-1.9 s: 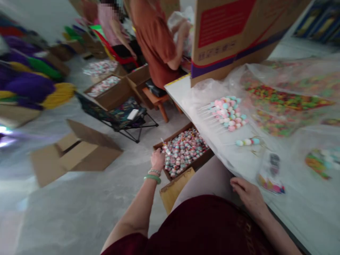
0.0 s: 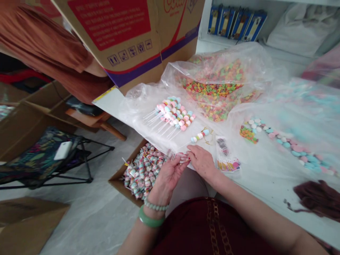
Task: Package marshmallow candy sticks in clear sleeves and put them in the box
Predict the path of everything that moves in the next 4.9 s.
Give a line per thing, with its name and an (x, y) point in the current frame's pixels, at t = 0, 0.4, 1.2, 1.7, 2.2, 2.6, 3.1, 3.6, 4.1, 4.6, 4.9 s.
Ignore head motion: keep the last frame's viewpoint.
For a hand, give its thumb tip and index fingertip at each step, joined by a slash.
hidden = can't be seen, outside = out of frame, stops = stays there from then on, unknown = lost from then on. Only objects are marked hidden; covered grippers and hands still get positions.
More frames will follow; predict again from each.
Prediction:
marshmallow stick with blue ends: (199, 136) (205, 137) (205, 142) (207, 142) (209, 158) (207, 157) (205, 161) stops
clear printed candy sleeve: (178, 157) (172, 161) (202, 152) (203, 148) (181, 145) (178, 144) (177, 147) (184, 149) (190, 147) stops
left hand: (181, 157)/(181, 152) (174, 158)/(176, 155) (206, 149)/(206, 149) (208, 148)/(210, 150) (182, 142)/(184, 145) (180, 142)/(181, 144) (180, 142)/(181, 147) (189, 146)/(190, 151) (195, 148)/(196, 149) (197, 149)/(198, 150) (197, 150)/(197, 152)
right hand: (187, 152)/(185, 150) (204, 153)/(202, 153) (211, 161)/(212, 164) (216, 161)/(216, 164) (227, 174)/(224, 178) (226, 175)/(221, 176) (226, 180)/(222, 182) (223, 179)/(221, 182) (220, 177)/(217, 180) (216, 180)/(214, 181) (216, 178)/(215, 178)

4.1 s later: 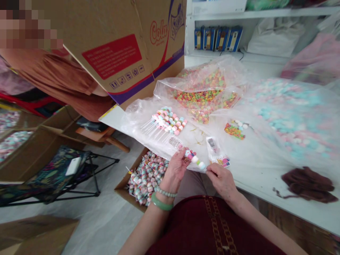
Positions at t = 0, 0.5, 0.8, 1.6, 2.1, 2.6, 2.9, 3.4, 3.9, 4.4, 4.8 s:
marshmallow stick with blue ends: (195, 159) (194, 161) (195, 160) (194, 160) (195, 159) (194, 161) (195, 160) (196, 158) (196, 158) (194, 156) (188, 158)
clear printed candy sleeve: (181, 148) (183, 149) (181, 149) (181, 148) (181, 150) (180, 149) (185, 149) (189, 150) (191, 151) (189, 151) (180, 153)
left hand: (185, 148)/(186, 149) (186, 149)/(188, 149) (186, 150)/(187, 152) (187, 150)/(188, 153) (189, 151)/(189, 153) (185, 149)/(186, 150) (190, 152)/(191, 153) (195, 153)/(196, 156) (193, 150)/(197, 153) (195, 153)/(198, 155) (180, 146)/(181, 146)
right hand: (208, 171)/(207, 174) (203, 173)/(203, 175) (205, 172)/(204, 172) (203, 172)/(202, 173) (207, 167)/(206, 173) (204, 169)/(204, 174) (204, 169)/(204, 174) (203, 167)/(204, 169) (203, 165)/(204, 169) (202, 164)/(199, 167) (202, 167)/(201, 172)

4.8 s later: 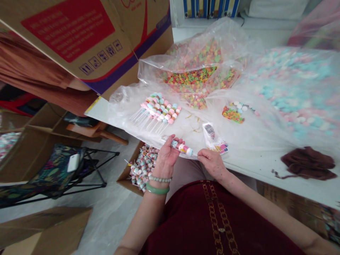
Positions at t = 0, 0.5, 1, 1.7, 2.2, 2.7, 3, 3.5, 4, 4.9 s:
marshmallow stick with blue ends: (182, 148) (184, 148) (187, 148) (189, 148) (184, 147) (185, 145) (184, 146) (185, 144) (184, 142) (190, 170)
clear printed candy sleeve: (174, 144) (178, 143) (182, 144) (181, 143) (178, 144) (180, 142) (180, 143) (182, 143) (183, 141) (189, 169)
left hand: (173, 136)/(174, 136) (177, 138)/(182, 140) (182, 140)/(187, 142) (186, 140)/(187, 142) (179, 139)/(180, 139) (181, 138)/(182, 137) (181, 139)/(182, 138) (185, 139)/(184, 140) (191, 144)/(191, 142) (203, 174)/(206, 173)
right hand: (198, 156)/(198, 161) (198, 157)/(197, 161) (199, 155)/(197, 159) (200, 154)/(198, 159) (199, 155)/(199, 160) (197, 157)/(199, 160) (198, 159)/(199, 160) (200, 155)/(200, 156) (196, 158)/(195, 161) (211, 187)/(204, 188)

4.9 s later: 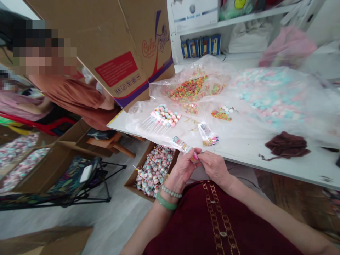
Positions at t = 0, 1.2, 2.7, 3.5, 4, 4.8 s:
marshmallow stick with blue ends: (185, 147) (172, 142) (179, 134) (177, 137) (181, 136) (188, 170)
clear printed candy sleeve: (184, 147) (172, 142) (179, 134) (177, 137) (181, 136) (188, 170)
gold twist tie: hidden hidden (192, 124) (182, 131) (176, 143) (165, 146)
left hand: (194, 149)/(198, 151) (171, 151)/(174, 155) (179, 142)/(181, 144) (178, 144)/(180, 147) (180, 142)/(181, 147) (176, 167)/(175, 168)
right hand: (201, 159)/(197, 163) (172, 143)/(174, 144) (195, 124)/(193, 126) (185, 134)/(183, 133) (185, 145)/(180, 142) (183, 168)/(180, 174)

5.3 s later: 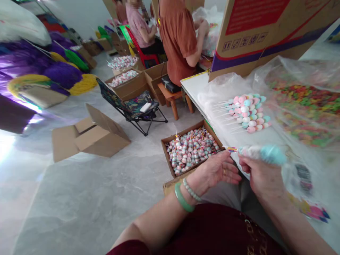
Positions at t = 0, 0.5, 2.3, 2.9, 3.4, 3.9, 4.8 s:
marshmallow stick with blue ends: (256, 153) (219, 170) hidden hidden hidden hidden hidden
clear printed candy sleeve: (256, 153) (220, 171) hidden hidden hidden hidden hidden
gold twist tie: (232, 149) (229, 175) hidden hidden hidden hidden hidden
clear printed candy sleeve: hidden hidden (306, 181) (306, 181) (309, 177) outside (226, 143)
left hand: (231, 148)/(240, 164) (225, 178)/(229, 173) (173, 146)/(172, 147) (174, 157)/(172, 154) (186, 148)/(185, 146) (280, 184)/(277, 186) (230, 140)/(229, 140)
right hand: (242, 155)/(237, 161) (229, 171)/(227, 178) (313, 196)/(308, 193) (312, 203)/(303, 199) (306, 187)/(314, 184) outside (243, 123)/(244, 124)

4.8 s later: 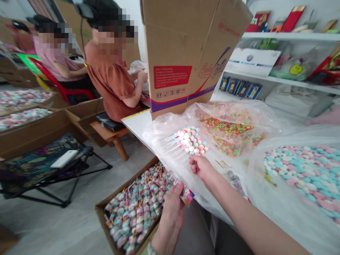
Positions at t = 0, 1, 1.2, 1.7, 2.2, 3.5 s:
clear printed candy sleeve: (181, 187) (205, 176) (207, 183) (187, 178) (179, 183) (193, 195)
marshmallow stick with pink base: (202, 152) (211, 187) (210, 191) (212, 140) (211, 135) (207, 154)
marshmallow stick with blue tip and pink base: (200, 147) (200, 147) (200, 147) (200, 147) (200, 147) (207, 193)
left hand: (184, 181)/(184, 179) (209, 174)/(208, 172) (209, 179)/(209, 178) (189, 177)/(187, 175) (185, 176)/(181, 170) (198, 179)/(199, 178)
right hand: (192, 157)/(193, 159) (223, 207)/(224, 216) (221, 204)/(221, 214) (214, 153)/(213, 154) (210, 147)/(210, 149) (221, 207)/(217, 211)

